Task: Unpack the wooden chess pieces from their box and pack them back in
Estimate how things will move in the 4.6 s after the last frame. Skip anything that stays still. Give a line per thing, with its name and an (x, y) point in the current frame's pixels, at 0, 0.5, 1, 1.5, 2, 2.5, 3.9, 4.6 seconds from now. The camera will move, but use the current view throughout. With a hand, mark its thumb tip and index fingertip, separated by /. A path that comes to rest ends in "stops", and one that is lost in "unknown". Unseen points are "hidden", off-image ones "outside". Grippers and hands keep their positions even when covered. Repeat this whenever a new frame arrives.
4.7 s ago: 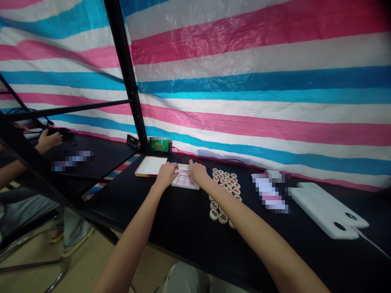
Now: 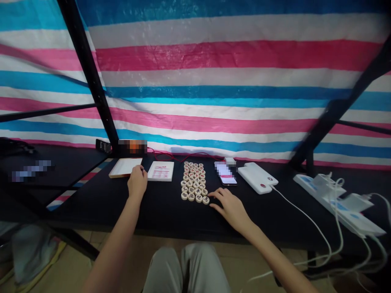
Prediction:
round wooden chess piece: (206, 200) (207, 200) (188, 177) (155, 174) (152, 177) stops
round wooden chess piece: (185, 196) (185, 196) (185, 196) (185, 196) (185, 196) (185, 196) (158, 174) (157, 176)
left hand: (143, 171)/(142, 169) (142, 174)/(141, 175) (146, 173)/(145, 176) (146, 173)/(146, 179) stops
right hand: (212, 205)/(209, 198) (207, 202)/(207, 198) (185, 181)/(187, 177) (156, 177)/(154, 173) (153, 179)/(151, 174) (156, 176)/(153, 175) (158, 178)/(157, 175) (157, 179)/(156, 175)

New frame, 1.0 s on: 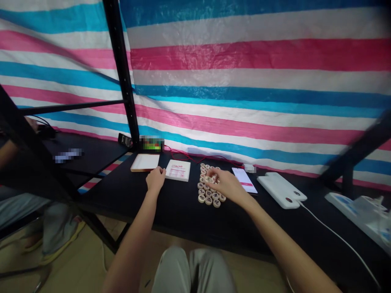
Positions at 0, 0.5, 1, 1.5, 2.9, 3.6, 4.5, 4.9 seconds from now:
round wooden chess piece: (208, 179) (173, 172) (169, 175) stops
round wooden chess piece: (201, 199) (201, 199) (201, 199) (201, 199) (175, 173) (174, 174) stops
right hand: (206, 184)/(208, 179) (174, 175)/(172, 171) (171, 176)/(169, 172) (174, 175)/(170, 173) (176, 177)/(174, 173) (174, 177)/(173, 173) (176, 177)/(171, 174) (195, 181)/(189, 176)

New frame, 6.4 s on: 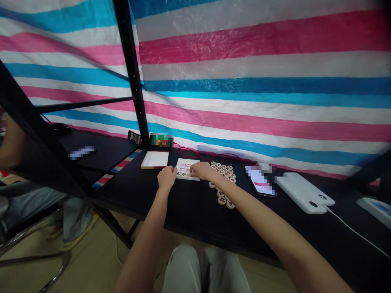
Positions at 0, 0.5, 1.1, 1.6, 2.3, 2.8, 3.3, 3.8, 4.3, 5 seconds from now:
round wooden chess piece: (222, 200) (222, 200) (222, 200) (222, 199) (195, 174) (195, 173) (197, 175) stops
right hand: (190, 175)/(192, 173) (195, 175)/(192, 174) (227, 207)/(220, 200) (224, 205)/(220, 198) (196, 174)/(195, 170) (198, 175)/(195, 174) (198, 174)/(198, 174) (188, 171)/(186, 171) (195, 173)/(191, 169) (235, 209)/(228, 199)

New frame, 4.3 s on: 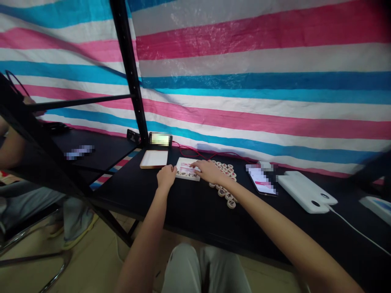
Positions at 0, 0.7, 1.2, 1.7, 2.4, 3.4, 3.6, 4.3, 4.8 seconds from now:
round wooden chess piece: (232, 203) (231, 203) (210, 177) (197, 168) (197, 170) stops
round wooden chess piece: (212, 184) (212, 184) (212, 184) (212, 184) (212, 184) (201, 173) (195, 166) (192, 169) (191, 169)
right hand: (195, 172)/(191, 169) (236, 209)/(228, 199) (213, 181)/(209, 176) (198, 171)/(193, 169) (199, 170)/(196, 170) (202, 176)/(199, 172) (195, 170)/(191, 167) stops

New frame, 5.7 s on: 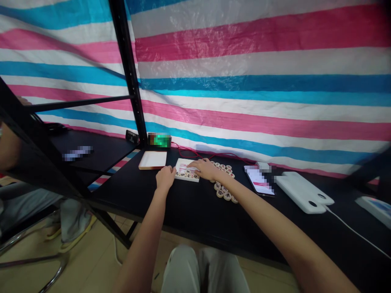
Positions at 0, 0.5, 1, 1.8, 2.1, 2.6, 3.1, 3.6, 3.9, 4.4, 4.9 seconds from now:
round wooden chess piece: (220, 194) (220, 194) (220, 194) (219, 193) (211, 191) (185, 167) (186, 169) (184, 170) stops
right hand: (195, 171)/(186, 167) (193, 172)/(187, 172) (195, 173)/(186, 176) (223, 194)/(217, 191) (213, 192)/(210, 189) (185, 172)/(184, 168) (188, 170)/(185, 169) (184, 170)/(180, 172) (185, 171)/(180, 174) (189, 172)/(181, 174) (185, 169)/(181, 167)

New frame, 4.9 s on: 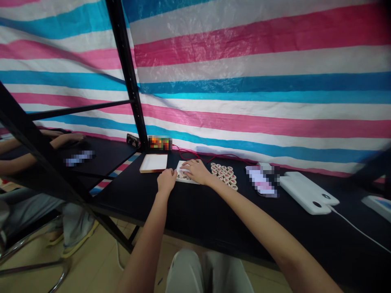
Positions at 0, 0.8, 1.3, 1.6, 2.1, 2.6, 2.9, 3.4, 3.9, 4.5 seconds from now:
round wooden chess piece: (219, 189) (219, 189) (219, 189) (217, 190) (184, 168) (181, 173) stops
right hand: (185, 172)/(182, 170) (222, 190)/(216, 185) (220, 193)/(214, 187) (219, 192)/(216, 189) (184, 172)/(182, 168) (176, 171)/(180, 171) (180, 172)/(181, 171) (185, 170)/(183, 168) (197, 171)/(195, 169) (240, 203)/(239, 197)

